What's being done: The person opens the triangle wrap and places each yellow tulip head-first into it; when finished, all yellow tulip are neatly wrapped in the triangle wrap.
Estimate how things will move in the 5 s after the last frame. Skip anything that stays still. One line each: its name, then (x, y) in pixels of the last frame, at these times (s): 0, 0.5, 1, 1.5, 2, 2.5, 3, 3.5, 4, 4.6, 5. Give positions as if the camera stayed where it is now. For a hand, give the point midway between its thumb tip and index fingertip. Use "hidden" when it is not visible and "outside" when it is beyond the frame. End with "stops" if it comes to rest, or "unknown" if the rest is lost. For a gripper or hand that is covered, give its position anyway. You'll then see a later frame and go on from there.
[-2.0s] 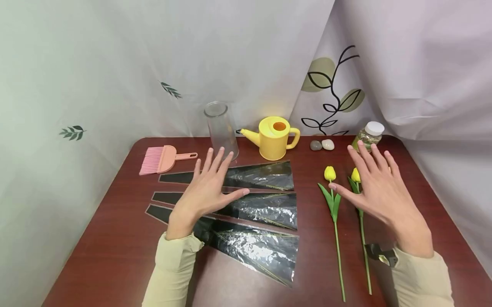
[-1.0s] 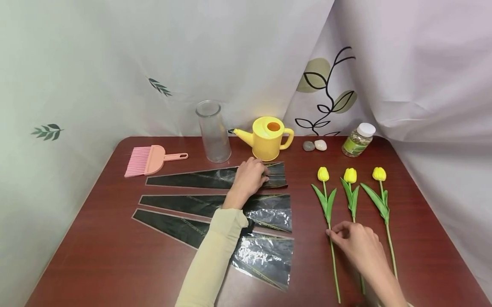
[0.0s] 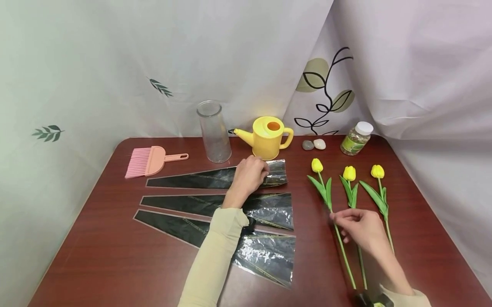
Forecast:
yellow tulip: (331, 211) (343, 178) (357, 171) (301, 171) (286, 176) (286, 176) (287, 177) (267, 179) (255, 177) stops
right hand: (332, 219) (343, 185) (346, 169) (293, 172) (284, 178) (322, 166) (321, 174) (299, 179) (287, 177) (301, 174) (306, 177)

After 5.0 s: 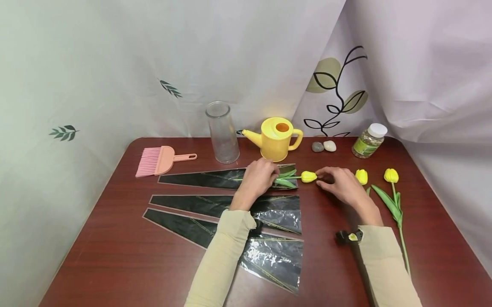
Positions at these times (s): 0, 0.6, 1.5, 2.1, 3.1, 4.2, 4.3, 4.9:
yellow tulip: (264, 179) (264, 179) (257, 179) (245, 179) stops
yellow tulip: (366, 217) (366, 217) (366, 217) (366, 217) (366, 217) (364, 205) (365, 202) (355, 199)
left hand: (275, 176) (275, 176) (275, 175) (278, 174) (289, 207) (287, 211) stops
right hand: (316, 179) (314, 179) (307, 179) (298, 179) (369, 223) (364, 216) (363, 214) (355, 210)

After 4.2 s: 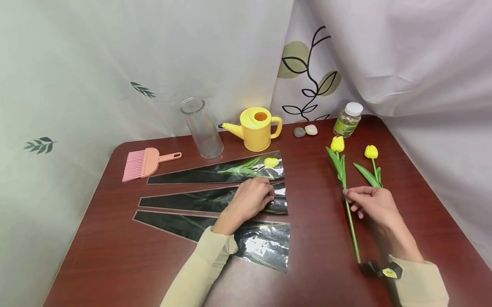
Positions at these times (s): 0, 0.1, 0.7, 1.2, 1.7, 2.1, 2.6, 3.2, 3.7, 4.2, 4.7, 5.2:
yellow tulip: (344, 185) (344, 182) (334, 180) (360, 182) (332, 185) (340, 183) (343, 184) (283, 193) (278, 194) (279, 195) (276, 195) (253, 200)
right hand: (343, 195) (342, 194) (334, 191) (349, 182) (319, 189) (328, 186) (330, 189) (278, 197) (306, 186) (313, 190) (310, 190) (288, 197)

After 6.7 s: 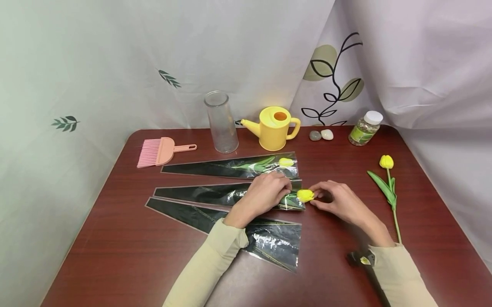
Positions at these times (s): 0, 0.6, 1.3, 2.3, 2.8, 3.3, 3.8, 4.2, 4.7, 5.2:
yellow tulip: (259, 197) (247, 197) stops
yellow tulip: (394, 209) (394, 209) (394, 209) (396, 205) (395, 208) (397, 203) (397, 200) (399, 206) (382, 229) (348, 228)
left hand: (287, 192) (287, 191) (289, 192) (289, 242) (287, 242) (289, 240) (290, 237) (291, 235) (293, 231) (292, 228)
right hand: (309, 199) (297, 199) (305, 201) (397, 210) (398, 214) (397, 211) (398, 207) (395, 212) (368, 232) (338, 233)

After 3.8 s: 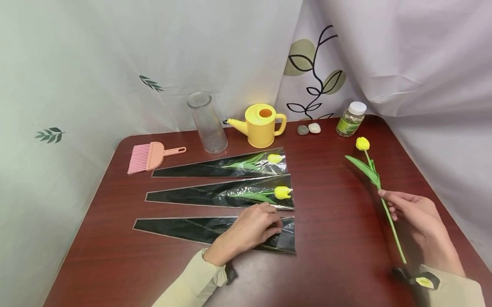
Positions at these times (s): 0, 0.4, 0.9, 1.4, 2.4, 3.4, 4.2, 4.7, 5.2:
yellow tulip: (380, 188) (382, 194) (366, 218) (333, 220) (301, 224) (294, 229) (285, 229) (263, 233) (261, 233)
right hand: (383, 196) (379, 201) (355, 222) (325, 225) (294, 231) (339, 225) (325, 233) (299, 239) (295, 238)

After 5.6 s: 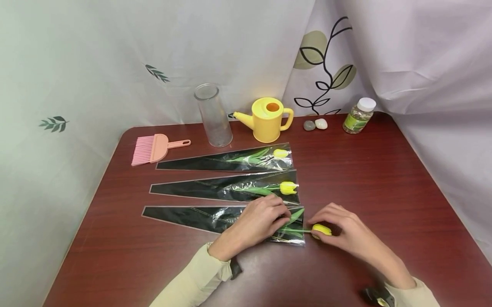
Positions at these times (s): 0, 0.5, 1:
right hand: (311, 232) (330, 239) unknown

